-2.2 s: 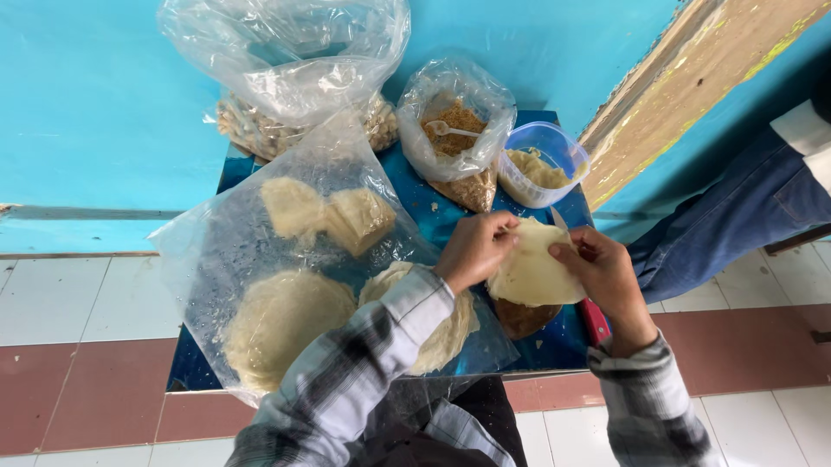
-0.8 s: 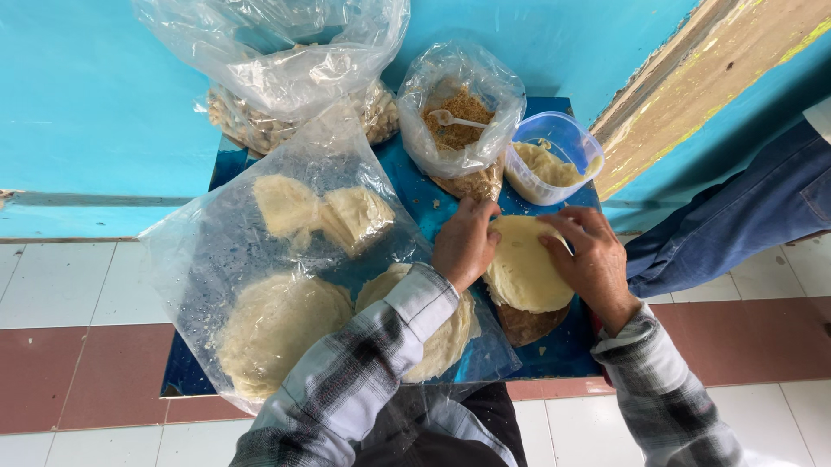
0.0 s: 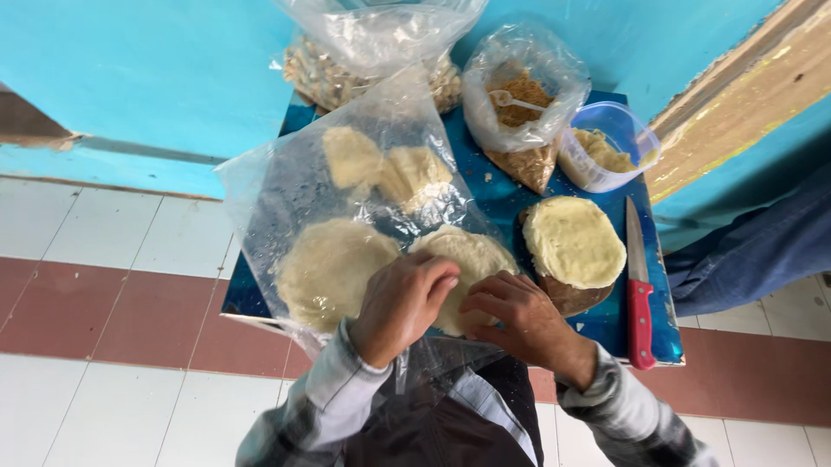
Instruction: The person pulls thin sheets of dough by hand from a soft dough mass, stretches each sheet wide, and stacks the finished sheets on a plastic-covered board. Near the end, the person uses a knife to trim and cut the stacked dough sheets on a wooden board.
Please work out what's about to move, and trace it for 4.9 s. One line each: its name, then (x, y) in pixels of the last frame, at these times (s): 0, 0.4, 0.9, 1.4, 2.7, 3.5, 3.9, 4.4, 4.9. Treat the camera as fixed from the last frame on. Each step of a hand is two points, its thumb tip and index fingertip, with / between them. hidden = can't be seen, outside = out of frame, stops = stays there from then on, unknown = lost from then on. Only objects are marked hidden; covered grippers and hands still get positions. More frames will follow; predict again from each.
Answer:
thin round dough sheet: (467, 266) (467, 266) (462, 274) (464, 273) (458, 271) (462, 252) (457, 229) (464, 192) (554, 248)
left hand: (454, 282)/(456, 274) (468, 336)/(463, 326) (464, 330)/(458, 324) (452, 337)/(457, 322) (462, 330)/(459, 315) (450, 287)/(409, 235) (455, 222)/(449, 216) (468, 185)/(471, 167) (558, 246)/(573, 221)
right hand: (476, 331)/(470, 314) (501, 325)/(492, 305) (492, 327)/(491, 317) (488, 323)/(486, 313) (461, 282)/(465, 269) (454, 230)/(453, 221) (471, 267)/(476, 250) (481, 298)/(480, 266) (607, 246)/(588, 232)

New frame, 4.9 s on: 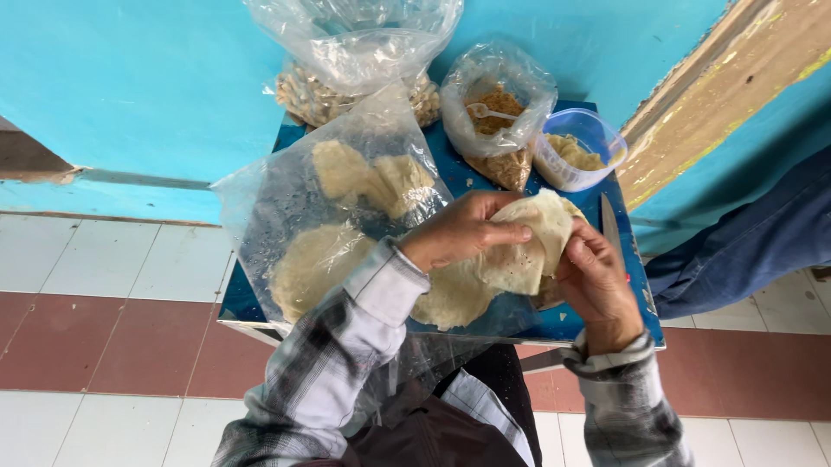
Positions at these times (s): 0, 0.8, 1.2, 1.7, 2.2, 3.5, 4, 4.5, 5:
thin round dough sheet: (528, 241) (558, 236) (554, 234) (530, 234) stops
thin round dough sheet: (454, 293) (454, 293) (454, 293) (454, 293) (454, 293) (437, 263) (437, 268) stops
left hand: (529, 236)/(543, 214) (535, 207)/(535, 201) (517, 207)/(521, 198) (419, 234)/(419, 225) (403, 278)/(403, 272) (427, 295)/(432, 288) (418, 313)/(424, 303) (459, 279)/(459, 250) (439, 262)/(440, 253)
right hand: (575, 235)/(558, 224) (582, 217)/(589, 213) (578, 218)/(585, 211) (468, 290)/(465, 273) (420, 288)/(429, 277) (436, 310)/(440, 298) (453, 287)/(456, 280) (454, 285)/(459, 267) (450, 275)/(454, 259)

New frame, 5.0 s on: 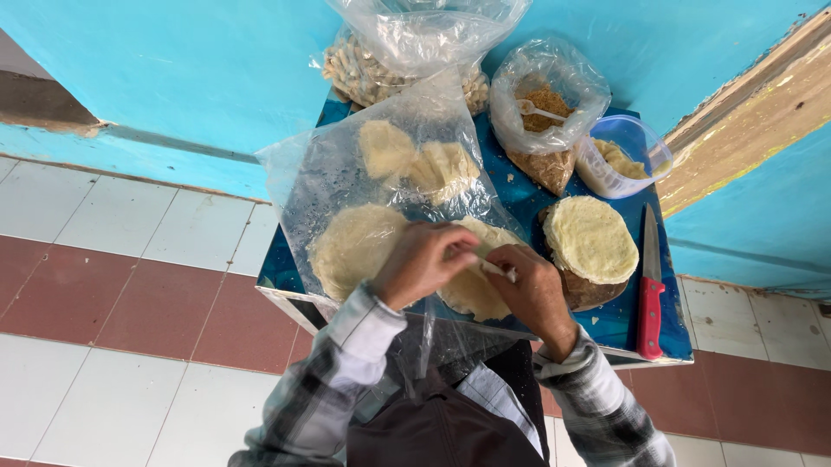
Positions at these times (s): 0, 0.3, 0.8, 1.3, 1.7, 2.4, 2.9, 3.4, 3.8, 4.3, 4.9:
thin round dough sheet: (483, 266) (474, 262) (471, 274) (478, 263) (480, 266) (485, 261) (549, 262) (609, 285) (625, 267) (640, 238) (635, 247)
left hand: (477, 256)/(478, 247) (435, 255)/(439, 238) (454, 226)/(463, 229) (440, 234)/(443, 231) (447, 239)/(461, 241) (448, 243)/(452, 243) (446, 246)/(450, 245) (554, 273)/(557, 238) (623, 249)/(624, 240) (633, 223)/(633, 205) (614, 229)/(606, 217)
right hand: (484, 270)/(490, 255) (454, 276)/(473, 247) (460, 251)/(470, 230) (457, 250)/(465, 245) (457, 247)/(472, 236) (501, 229)/(512, 232) (575, 230)/(588, 235) (647, 250)/(655, 248) (686, 269)/(688, 261) (660, 226)/(665, 221) (672, 259)/(671, 251)

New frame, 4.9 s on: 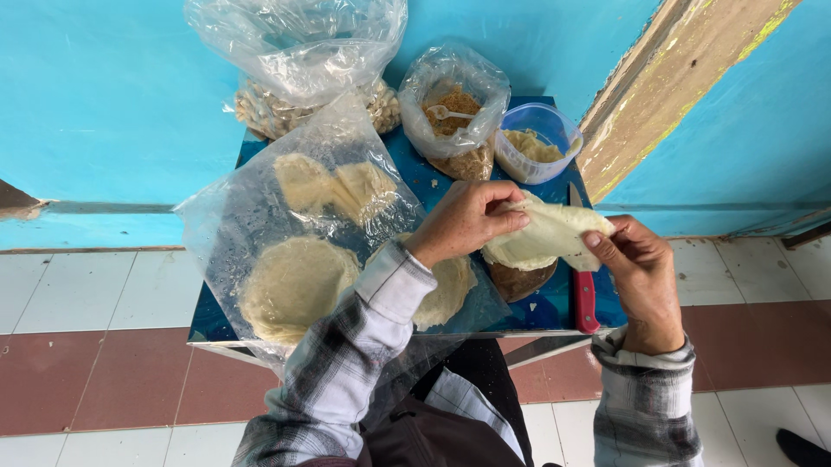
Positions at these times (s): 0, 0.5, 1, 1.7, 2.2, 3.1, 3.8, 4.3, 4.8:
thin round dough sheet: (548, 233) (521, 226) (520, 225) (512, 222) (483, 221) stops
thin round dough sheet: (441, 288) (441, 288) (441, 288) (441, 288) (441, 288) (441, 288) (424, 266) stops
small stack of dough sheets: (436, 284) (436, 284) (436, 284) (436, 284) (436, 284) (436, 284) (426, 270) stops
left hand: (527, 220)/(521, 208) (511, 199)/(507, 194) (513, 191)/(510, 189) (497, 195)/(494, 189) (444, 236)/(443, 234) (406, 333)/(405, 318) (399, 317)/(405, 297) (395, 315)/(404, 298) (413, 295)/(417, 293)
right hand: (591, 237)/(589, 229) (559, 217)/(564, 219) (560, 216)/(566, 216) (559, 252)/(564, 244) (555, 248)/(559, 242) (423, 306)/(425, 294) (407, 308)/(415, 291) (421, 290)/(421, 282) (416, 295)/(428, 280)

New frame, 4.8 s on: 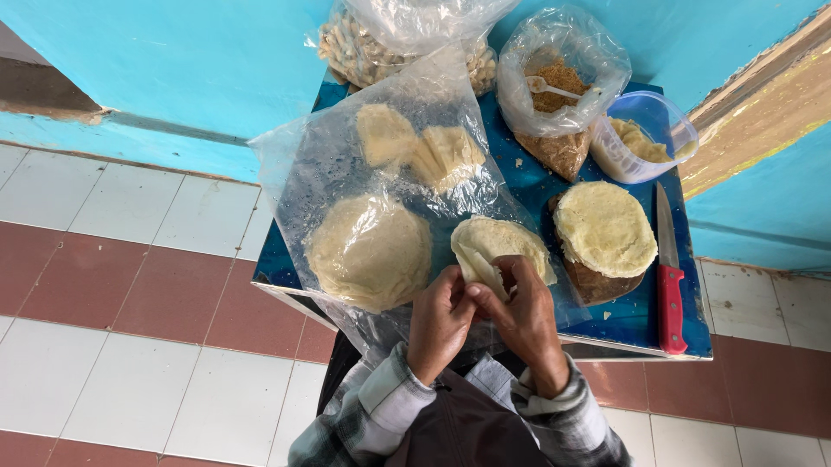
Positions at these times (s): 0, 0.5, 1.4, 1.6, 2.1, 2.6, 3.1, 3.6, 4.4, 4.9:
thin round dough sheet: (500, 257) (514, 267) (583, 275) (594, 280) (651, 238) (612, 230) (602, 229) (602, 228) (607, 221) (607, 221)
thin round dough sheet: hidden hidden (517, 279) (517, 279) (517, 279) (517, 279) (517, 279) (517, 279) (494, 258) (497, 262)
small stack of dough sheets: (501, 262) (491, 266) (496, 280) (496, 280) (496, 280) (496, 280) (496, 280) (496, 280) (496, 261) (501, 268)
left hand: (479, 281)/(482, 279) (463, 282)/(466, 278) (543, 294)/(530, 221) (562, 282)/(575, 265) (645, 205)/(640, 207) (618, 192)/(602, 193) (597, 183)/(597, 178) (570, 187)/(577, 174) (461, 298)/(461, 286) (470, 283)/(468, 275)
right hand: (481, 282)/(494, 267) (538, 236)/(549, 238) (617, 234)/(617, 225) (636, 241)/(632, 232) (715, 221)/(715, 214) (667, 198)/(667, 199) (637, 194)/(645, 193) (639, 209)/(654, 190) (501, 287)/(501, 279) (476, 287)/(480, 274)

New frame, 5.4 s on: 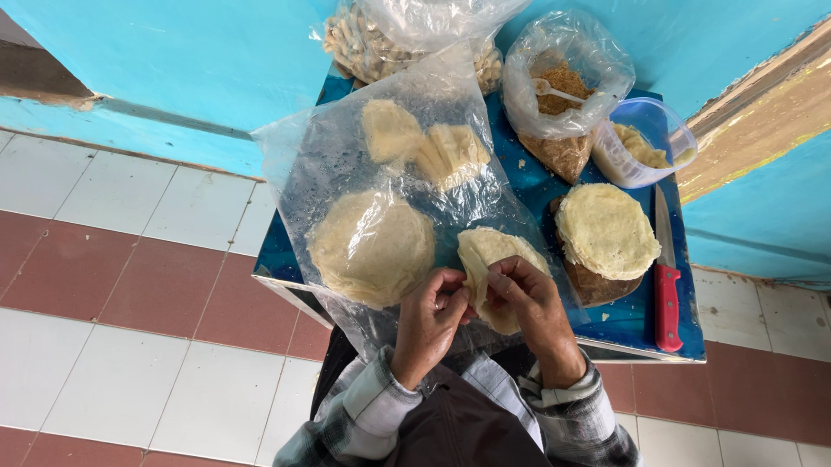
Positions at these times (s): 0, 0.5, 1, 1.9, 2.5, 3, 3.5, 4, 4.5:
thin round dough sheet: (500, 272) (495, 278) (504, 277) (508, 275) (539, 262) (633, 267) (658, 237) (614, 227) (609, 230)
small stack of dough sheets: (501, 276) (500, 281) (505, 281) (504, 278) (490, 254) (493, 261) stops
left hand: (468, 289)/(469, 282) (473, 297)/(474, 289) (476, 289)/(478, 281) (483, 274)/(483, 269) (448, 259)/(449, 246) (486, 263)/(477, 225) (628, 231)/(618, 226) (600, 193)/(600, 187) (580, 193)/(582, 180)
right hand: (497, 276)/(490, 278) (477, 267)/(481, 259) (493, 275)/(491, 271) (492, 270)/(502, 263) (577, 257)/(585, 250) (631, 249)/(633, 237) (694, 224)/(696, 210) (638, 199)/(644, 196) (630, 204)/(641, 187)

